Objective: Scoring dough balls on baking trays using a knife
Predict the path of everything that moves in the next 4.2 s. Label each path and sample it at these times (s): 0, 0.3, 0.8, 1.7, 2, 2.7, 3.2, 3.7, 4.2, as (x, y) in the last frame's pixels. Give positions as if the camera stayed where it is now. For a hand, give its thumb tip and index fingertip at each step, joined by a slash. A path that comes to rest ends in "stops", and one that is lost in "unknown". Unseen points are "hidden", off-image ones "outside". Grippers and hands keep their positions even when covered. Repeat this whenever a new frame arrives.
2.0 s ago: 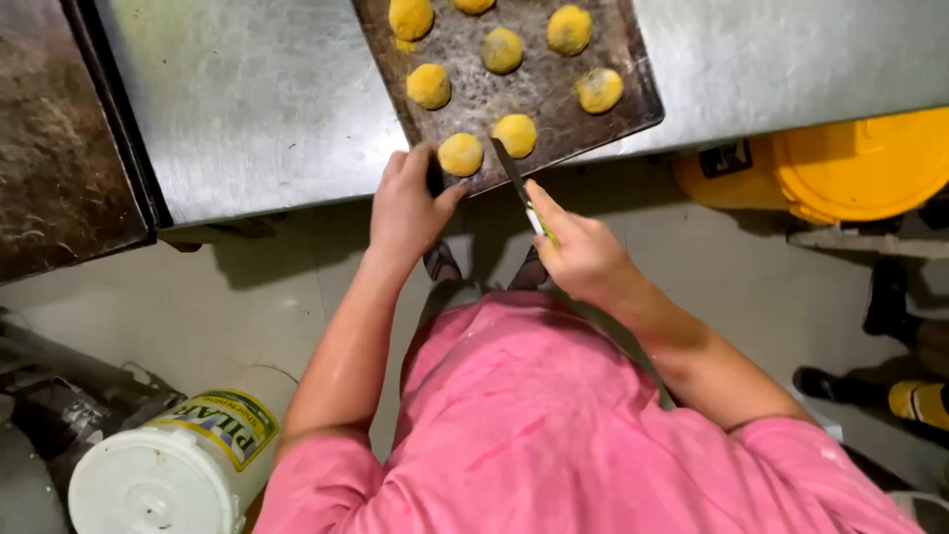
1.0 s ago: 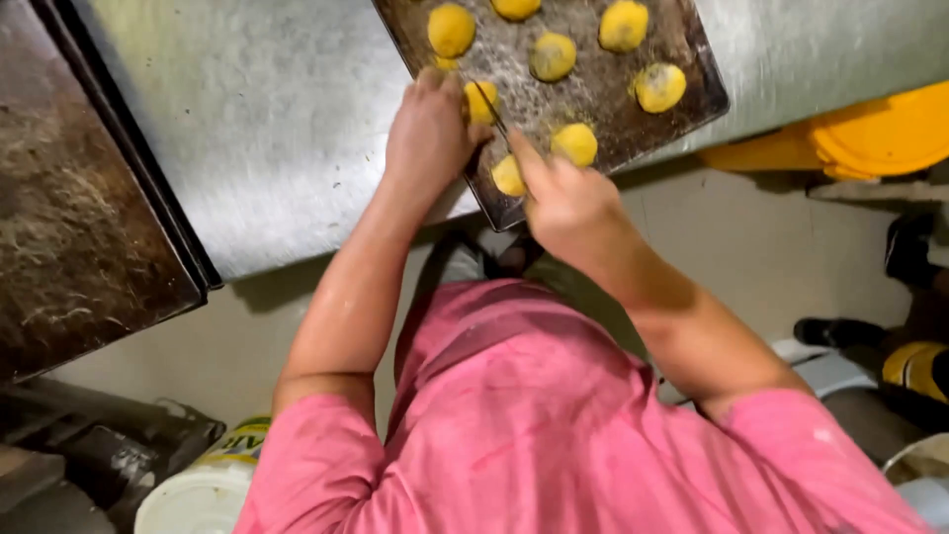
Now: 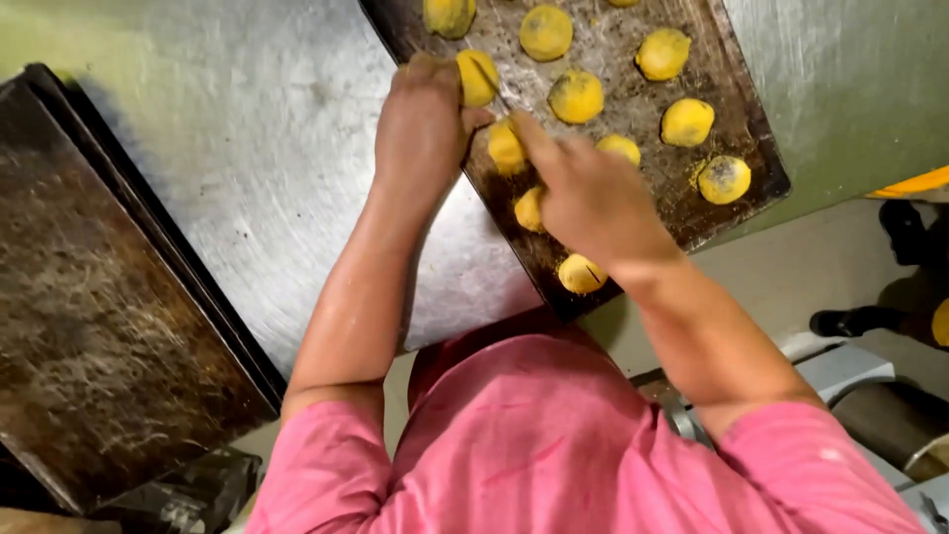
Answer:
knife with green and white handle: (500, 98) (513, 100) (544, 104) (597, 111) (631, 161) (715, 297) (765, 237) (727, 183) (699, 98)
left hand: (488, 115)/(458, 92) (484, 109)/(447, 96) (494, 30)/outside (582, 128)/(559, 104) (607, 190)/(583, 163) (651, 271)/(617, 231) (695, 179)/(680, 172) (636, 129)/(625, 128) (627, 70)/(616, 65)
right hand: (556, 180)/(519, 113) (563, 196)/(545, 125) (577, 68)/(519, 4) (636, 174)/(605, 116) (669, 248)/(653, 201) (743, 364)/(728, 307) (783, 309)/(783, 257) (755, 253)/(738, 210) (728, 186)/(712, 119)

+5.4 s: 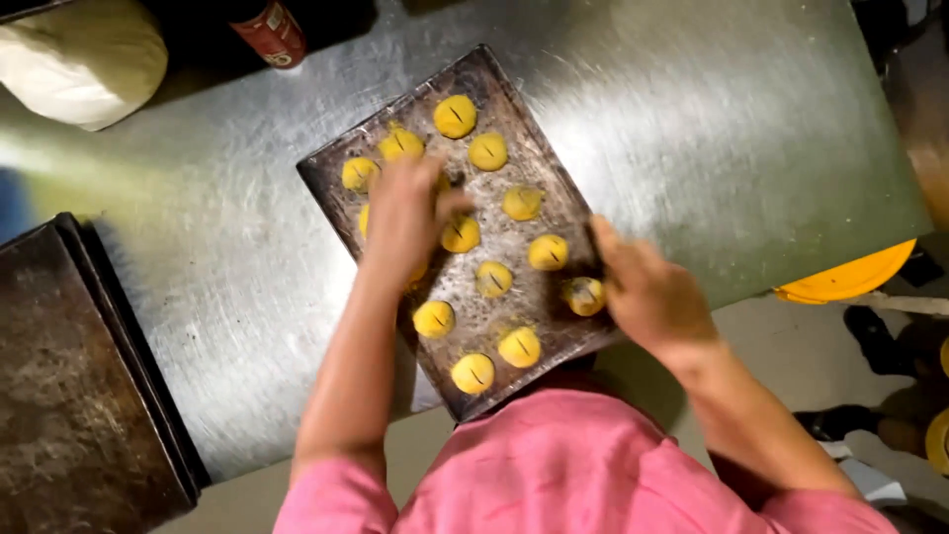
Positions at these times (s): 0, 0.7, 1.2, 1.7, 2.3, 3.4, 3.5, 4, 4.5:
knife with green and white handle: (590, 225) (705, 320) (651, 359) (499, 381) (551, 377) (393, 407) (374, 398) (367, 336) (437, 320)
dark baking tray of yellow dough balls: (461, 231) (446, 219) (421, 233) (432, 267) stops
left hand: (471, 205)/(447, 177) (505, 362)/(513, 363) (414, 386)/(423, 390) (533, 376)/(493, 380) (504, 420)/(445, 412) (401, 394)/(362, 408) (377, 395)/(369, 401) (393, 334)/(363, 337) (452, 329)/(427, 331)
right hand: (608, 273)/(592, 223) (723, 346)/(704, 302) (671, 378)/(646, 346) (555, 388)/(511, 379) (598, 387)/(560, 379) (449, 417)/(405, 402) (443, 401)/(385, 388) (429, 347)/(379, 329) (503, 333)/(452, 316)

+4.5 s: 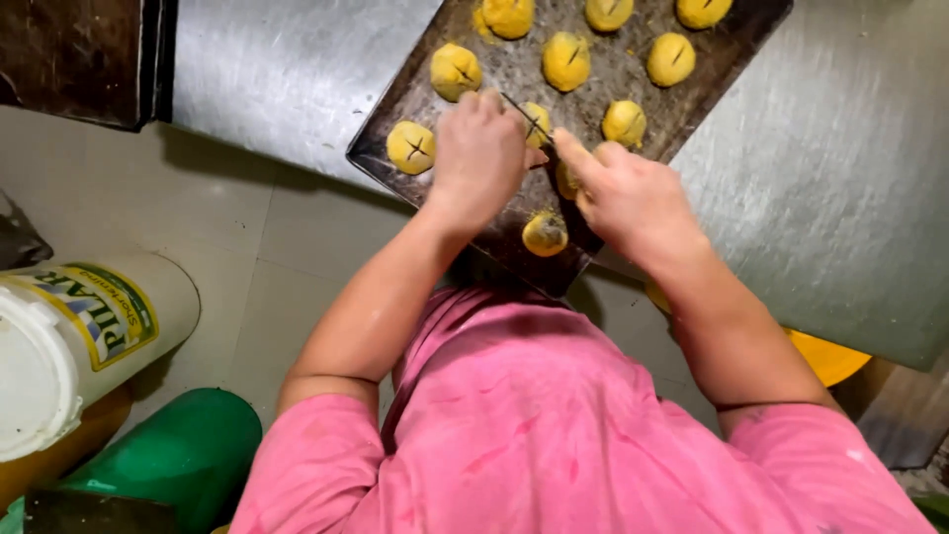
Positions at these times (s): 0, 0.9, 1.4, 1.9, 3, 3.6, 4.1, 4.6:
knife with green and white handle: (540, 129) (657, 154) (650, 122) (615, 76) outside (688, 66) outside outside
left hand: (541, 152)/(510, 136) (622, 172)/(574, 158) (589, 120)/(551, 96) (547, 74)/(508, 44) (606, 13)/(569, 11) (673, 80)/(636, 72) (698, 20)/(666, 17) outside
right hand: (588, 191)/(561, 135) (688, 213)/(670, 157) (691, 175)/(670, 129) (664, 141)/(638, 85) (684, 61)/outside (728, 117)/(697, 64) (773, 58)/(752, 2) outside

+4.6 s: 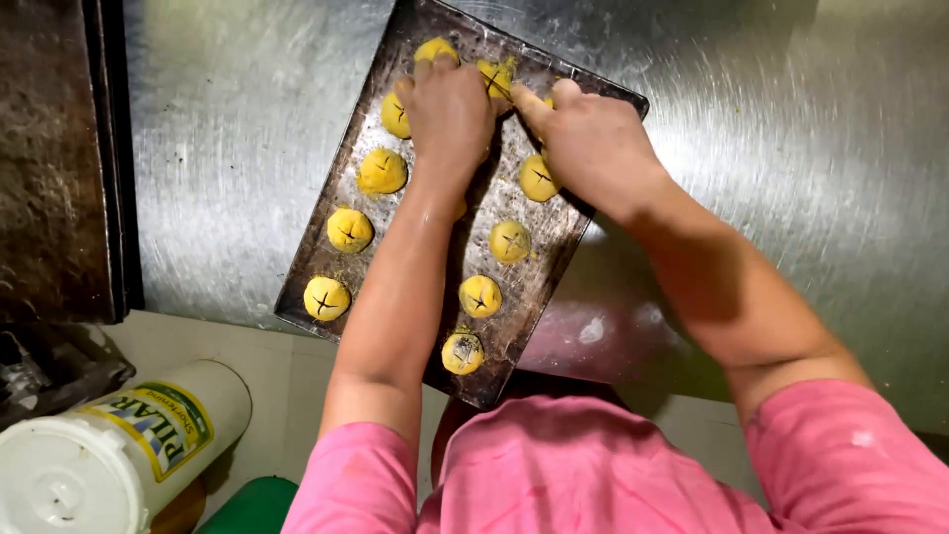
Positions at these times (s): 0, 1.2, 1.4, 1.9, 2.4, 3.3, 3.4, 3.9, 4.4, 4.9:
knife with green and white handle: (503, 89) (703, 263) (684, 276) (588, 378) (654, 407) (877, 215) (861, 252) (862, 361) (845, 478) (643, 444)
dark baking tray of yellow dough balls: (451, 185) (451, 185) (443, 201) (463, 231) (519, 230) outside outside hidden hidden hidden
dark baking tray of yellow dough balls: hidden hidden hidden hidden hidden outside outside outside (645, 171) (430, 206)
left hand: (501, 104)/(472, 95) (294, 308)/(239, 316) (356, 340)/(350, 341) (385, 353)/(397, 322) (434, 396)/(464, 352) outside outside outside (542, 363)/(535, 301) (420, 345)/(415, 313)
right hand: (570, 129)/(516, 85) (719, 304)/(717, 248) (694, 317)/(702, 257) (564, 392)/(562, 381) (599, 419)/(613, 393) (846, 219)/(849, 183) (827, 259)/(831, 229) (839, 358)/(843, 323) (811, 456)/(831, 435) (607, 448)/(631, 416)

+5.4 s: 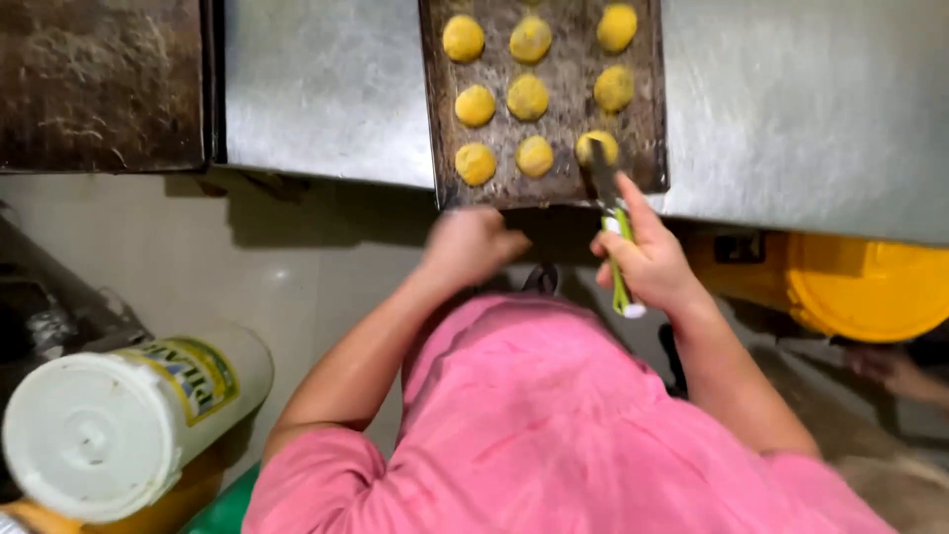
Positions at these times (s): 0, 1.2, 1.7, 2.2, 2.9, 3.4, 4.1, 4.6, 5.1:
knife with green and white handle: (617, 225) (471, 108) (471, 50) outside outside outside (531, 88) (566, 140) (541, 111)
left hand: (532, 246)/(497, 247) (476, 129)/(461, 103) (456, 62)/(444, 23) (462, 7)/outside outside outside (512, 89)/(503, 61) (526, 72)/(558, 46) (515, 124)/(507, 90)
right hand: (608, 239)/(622, 177) (471, 162)/(483, 111) (479, 97)/(480, 48) (464, 23)/outside outside outside (532, 160)/(535, 123) (552, 198)/(575, 141) (527, 172)/(547, 119)

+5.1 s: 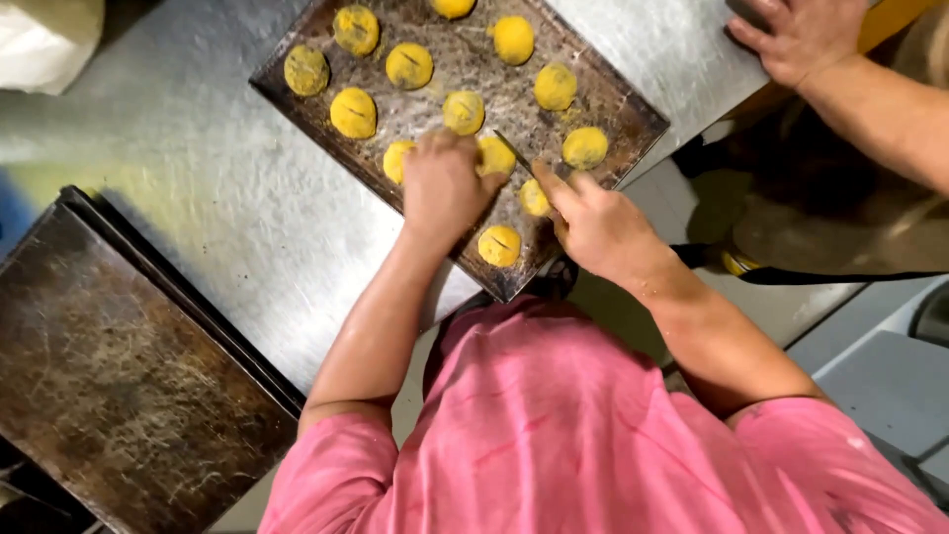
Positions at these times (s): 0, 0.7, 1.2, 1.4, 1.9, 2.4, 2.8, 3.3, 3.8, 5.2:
knife with green and white handle: (525, 163) (551, 198) (595, 142) (636, 179) (613, 111) (554, 53) outside outside (711, 147) (525, 336)
dark baking tray of yellow dough balls: (460, 108) (460, 108) (460, 108) (460, 108) (460, 108) (460, 108) (460, 108) (460, 108) (467, 106) (400, 224)
left hand: (504, 184)/(474, 165) (538, 207)/(525, 198) (572, 155)/(554, 153) (586, 168)/(547, 170) (548, 99)/(515, 108) (504, 62)/(484, 58) (452, 6)/(435, 20) outside (570, 209)/(550, 197) (408, 348)/(398, 348)
right hand: (554, 217)/(537, 167) (589, 244)/(559, 204) (622, 148)/(643, 151) (693, 240)/(660, 194) (668, 166)/(626, 118) (624, 102)/(583, 74) (555, 49)/(494, 3) outside (714, 175)/(713, 125) (538, 355)/(521, 323)

